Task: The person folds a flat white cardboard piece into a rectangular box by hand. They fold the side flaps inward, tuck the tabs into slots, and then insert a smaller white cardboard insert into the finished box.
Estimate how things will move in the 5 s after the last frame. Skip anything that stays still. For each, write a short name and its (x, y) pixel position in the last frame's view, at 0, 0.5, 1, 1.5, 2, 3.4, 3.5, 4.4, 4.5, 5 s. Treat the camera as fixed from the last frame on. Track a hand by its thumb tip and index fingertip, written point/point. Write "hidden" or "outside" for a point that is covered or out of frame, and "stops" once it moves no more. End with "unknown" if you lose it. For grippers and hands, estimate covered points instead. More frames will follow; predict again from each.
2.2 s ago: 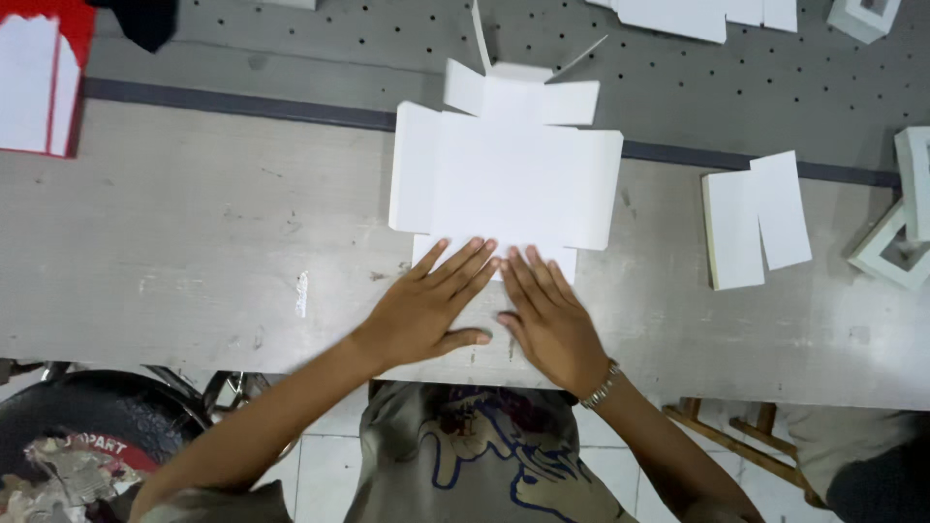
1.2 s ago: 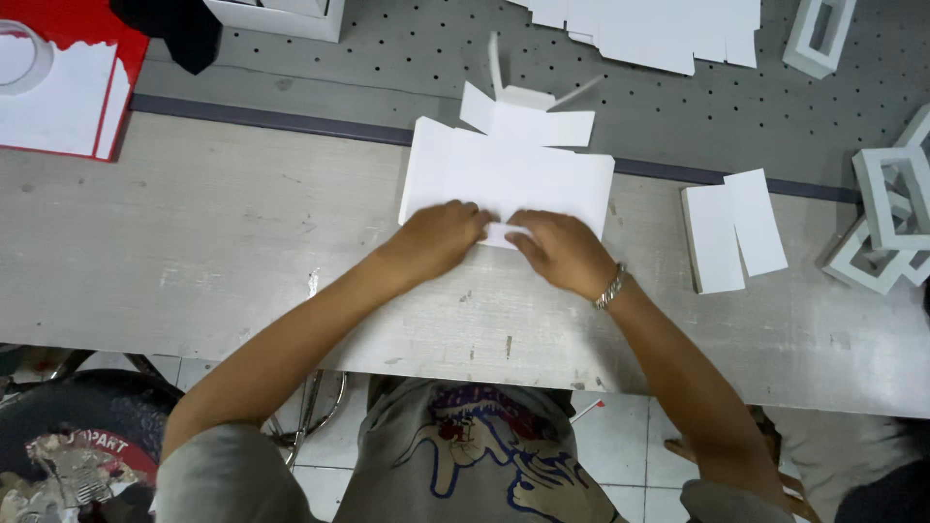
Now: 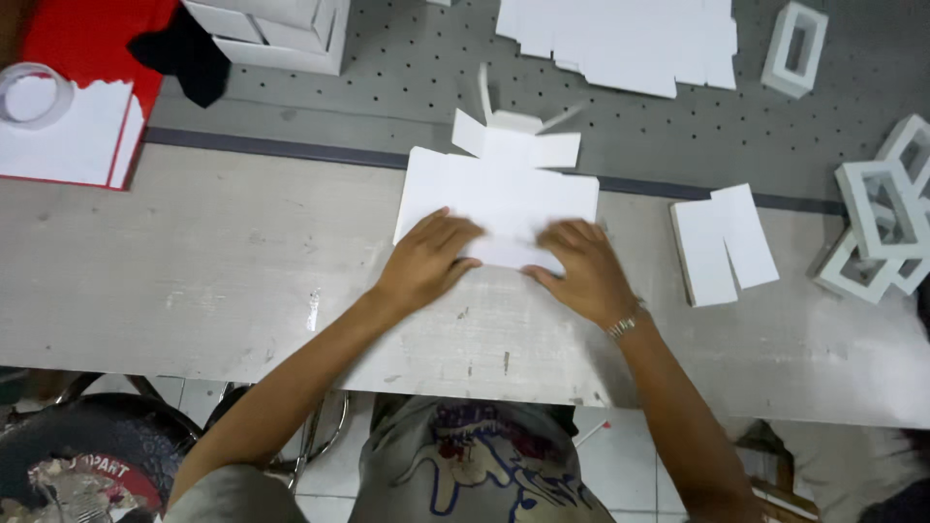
white folding cardboard box: (498, 203) (519, 217) (511, 223) (514, 220) (515, 223) (447, 251) stops
left hand: (482, 265)/(482, 232) (449, 270)/(454, 261) (434, 270)/(439, 266) (439, 250)/(431, 209) (446, 253)/(440, 229) (527, 407)/(518, 335) (517, 390)/(520, 353) (500, 289)/(509, 262) (499, 290)/(509, 265) (524, 340)/(522, 280)
right hand: (527, 274)/(535, 245) (477, 303)/(467, 265) (479, 295)/(463, 260) (462, 253)/(472, 249) (446, 297)/(448, 241) (518, 292)/(503, 272) (529, 303)/(506, 269) (524, 275)/(539, 234) (525, 276)/(544, 234) (527, 311)/(526, 266)

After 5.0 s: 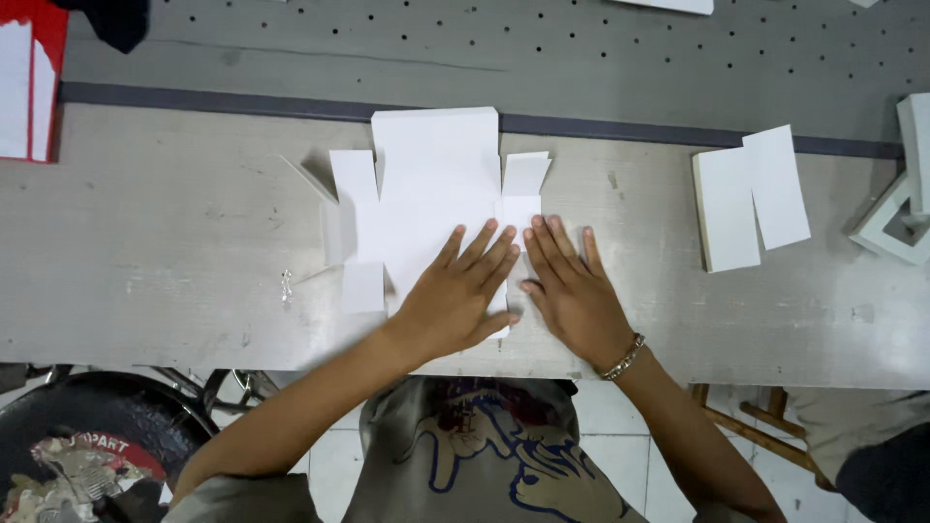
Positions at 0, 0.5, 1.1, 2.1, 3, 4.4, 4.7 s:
white folding cardboard box: (439, 221) (439, 222) (464, 245) (496, 228) (493, 225) stops
left hand: (519, 319)/(517, 250) (440, 321)/(411, 223) (364, 296)/(369, 280) (438, 265)/(456, 253) (455, 258)/(473, 260) (426, 289)/(470, 266) (429, 291)/(469, 266)
right hand: (524, 282)/(523, 233) (539, 251)/(557, 217) (550, 270)/(546, 274) (563, 268)/(555, 256) (517, 253)/(522, 253) (552, 291)/(516, 262) (550, 283)/(520, 260)

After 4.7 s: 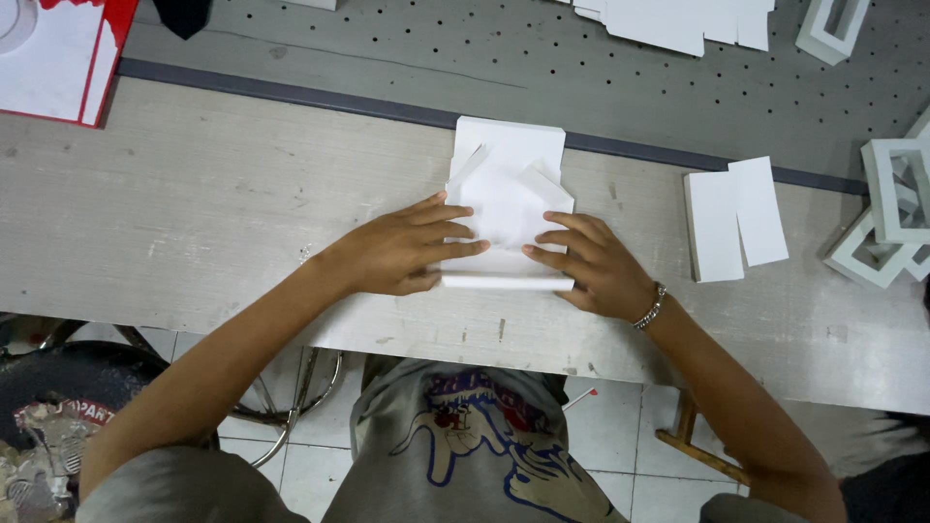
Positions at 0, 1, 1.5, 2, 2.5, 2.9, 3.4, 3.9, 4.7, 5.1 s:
white folding cardboard box: (507, 215) (515, 192) (520, 185) (529, 200) (524, 197) (519, 216) (534, 206) (539, 203) (532, 193) (534, 195)
left hand: (440, 276)/(481, 253) (474, 242)/(471, 222) (482, 242)/(486, 237) (503, 261)/(511, 258) (488, 247)/(491, 254) (481, 254)/(487, 267) (496, 255)/(496, 266) (502, 252)/(505, 262) (494, 247)/(503, 243) (493, 245)/(501, 243)
right hand: (552, 281)/(527, 254) (535, 248)/(537, 235) (525, 248)/(536, 245) (531, 286)/(537, 246) (544, 259)/(532, 253) (549, 265)/(541, 263) (550, 271)/(538, 266) (564, 259)/(543, 249) (553, 267)/(545, 267) (553, 279)/(538, 272)

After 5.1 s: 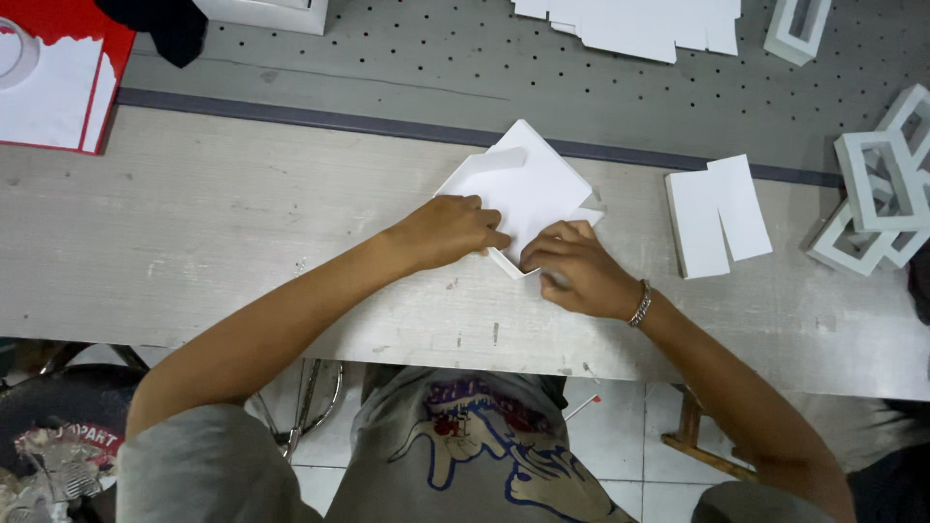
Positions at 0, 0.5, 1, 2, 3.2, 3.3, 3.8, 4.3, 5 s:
white folding cardboard box: (519, 200) (522, 199) (510, 187) (508, 196) (506, 190) (505, 188) (514, 208) (517, 240) (502, 269)
left hand: (482, 251)/(490, 248) (481, 250)/(487, 249) (445, 243)/(449, 227) (477, 270)/(484, 261) (503, 288)/(493, 263) (494, 286)/(498, 257) (490, 287)/(500, 271) (479, 296)/(491, 289) (473, 274)/(480, 261)
right hand: (542, 281)/(528, 275) (523, 294)/(525, 278) (547, 244)/(547, 235) (498, 276)/(504, 264) (500, 275)/(508, 261) (504, 274)/(510, 260) (539, 294)/(530, 254) (536, 297)/(530, 291) (530, 267)/(534, 266)

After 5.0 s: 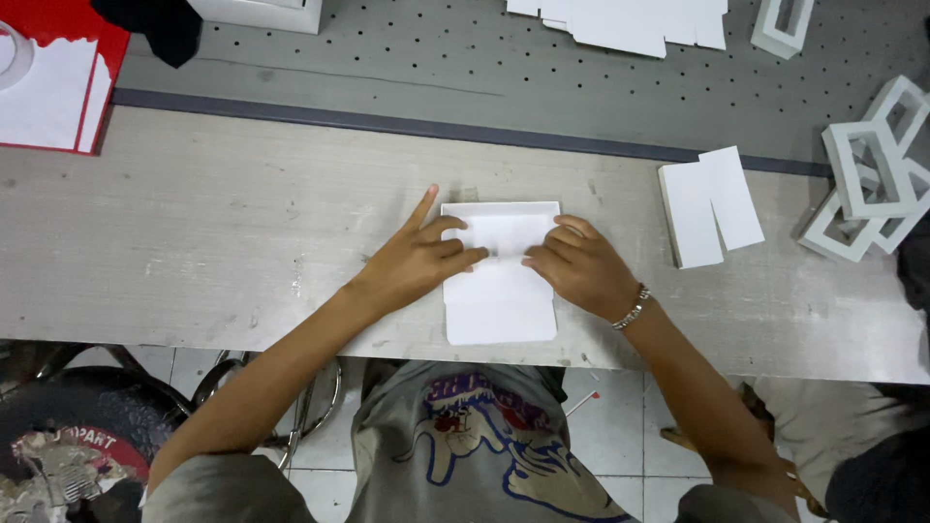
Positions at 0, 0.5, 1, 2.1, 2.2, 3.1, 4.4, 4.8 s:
white folding cardboard box: (500, 261) (495, 253) (495, 251) (494, 247) (495, 246) (502, 221) (507, 216) (494, 216)
left hand: (471, 266)/(478, 254) (470, 254)/(473, 248) (468, 249)/(478, 244) (458, 256)/(475, 246) (442, 266)/(474, 248) (452, 261)/(444, 264) (451, 237)/(450, 235) (479, 249)/(484, 247)
right hand: (528, 259)/(532, 258) (520, 250)/(521, 252) (519, 253)/(521, 249) (525, 265)/(516, 251) (534, 276)/(518, 249) (541, 248)/(532, 248) (512, 254)/(521, 245) (504, 263)/(514, 257)

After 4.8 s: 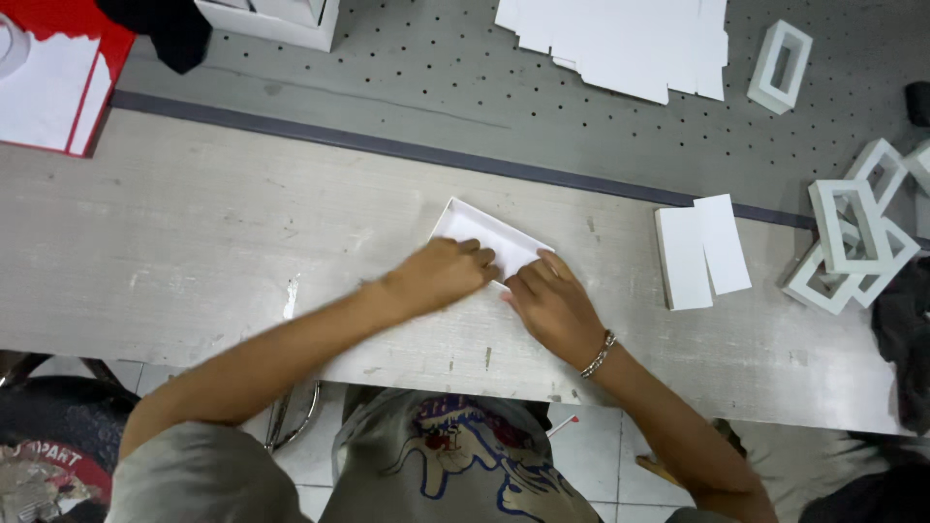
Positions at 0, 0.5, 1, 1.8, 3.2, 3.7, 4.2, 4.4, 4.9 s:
white folding cardboard box: (494, 245) (481, 259) (484, 251) (492, 252) (504, 250) (503, 248) (510, 257) (484, 252) (478, 250)
left hand: (478, 278)/(483, 276) (481, 304)/(486, 308) (487, 302)/(477, 290) (432, 279)/(440, 259) (474, 351)/(473, 308) (465, 339)/(474, 300) (484, 337)/(472, 298) (464, 317)/(460, 287) (449, 290)/(441, 222)
right hand: (502, 293)/(511, 287) (512, 320)/(506, 313) (511, 317)/(501, 307) (524, 290)/(514, 283) (481, 315)/(487, 302) (481, 315)/(486, 300) (489, 337)/(497, 288) (667, 276)/(674, 262) (725, 279)/(752, 281)

